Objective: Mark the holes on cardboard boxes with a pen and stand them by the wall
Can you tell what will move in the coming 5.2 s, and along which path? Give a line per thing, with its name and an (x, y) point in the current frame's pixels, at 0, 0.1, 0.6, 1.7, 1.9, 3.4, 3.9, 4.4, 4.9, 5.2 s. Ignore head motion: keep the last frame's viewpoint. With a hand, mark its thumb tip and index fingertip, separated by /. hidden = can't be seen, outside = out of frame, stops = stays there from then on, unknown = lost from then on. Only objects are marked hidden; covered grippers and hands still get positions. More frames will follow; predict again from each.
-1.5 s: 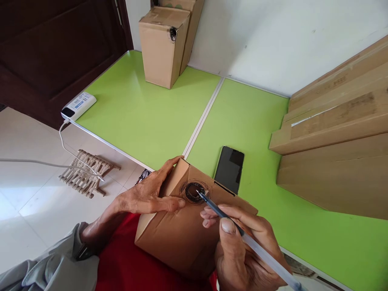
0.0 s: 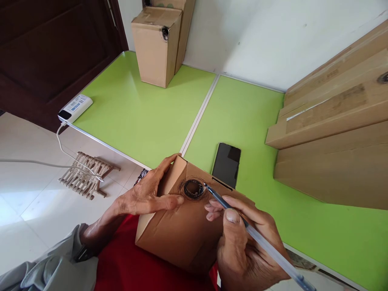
small brown cardboard box with printed text: (186, 218) (185, 219) (185, 219) (185, 218) hidden (173, 198) (174, 201) (176, 196) (184, 202) (181, 196)
black and white pen: (256, 234) (261, 238) (265, 244) (274, 225) (329, 236) (272, 203) (301, 112) (243, 113) (244, 116) (236, 118)
right hand: (223, 206)/(227, 197) (228, 210)/(231, 199) (232, 214)/(231, 204) (227, 192)/(228, 182) (293, 198)/(291, 194) (230, 183)/(225, 191) (257, 120)/(256, 128) (241, 125)/(241, 124) (241, 127)/(242, 127) (236, 128)/(234, 128)

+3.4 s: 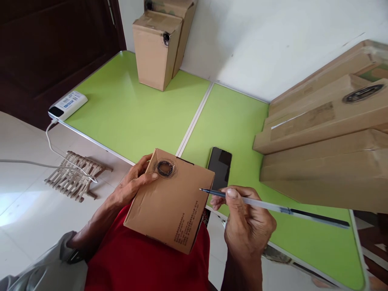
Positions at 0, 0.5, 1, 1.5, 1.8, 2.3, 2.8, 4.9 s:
small brown cardboard box with printed text: (170, 200) (172, 203) (174, 199) (181, 204) (178, 198) (176, 190) (170, 179) hidden
black and white pen: (267, 205) (288, 123) (235, 121) (237, 123) (229, 124) (225, 126) (226, 131) (226, 131)
black smartphone: (219, 169) (219, 169) (219, 169) (219, 169) (219, 169) (219, 169) (220, 166) (202, 218)
left hand: (159, 173)/(160, 157) (160, 174)/(162, 157) (164, 170)/(164, 155) (169, 171)/(169, 156) (169, 168)/(169, 153) (166, 161)/(165, 152) (156, 157)/(156, 150) unknown
right hand: (225, 186)/(220, 193) (248, 128)/(247, 135) (232, 131)/(232, 130) (233, 133)/(233, 133) (228, 134)/(226, 133) (227, 134)/(225, 133) (201, 174)/(222, 175) (231, 215)/(177, 214)

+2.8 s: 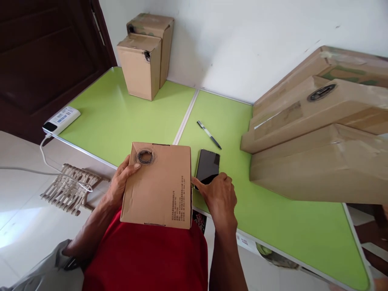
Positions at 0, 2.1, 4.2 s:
small brown cardboard box with printed text: (158, 184) hidden (149, 159)
black smartphone: (207, 169) (178, 218) (220, 181)
right hand: (192, 178)/(213, 178) (207, 214)/(159, 218) (166, 154)/(164, 151)

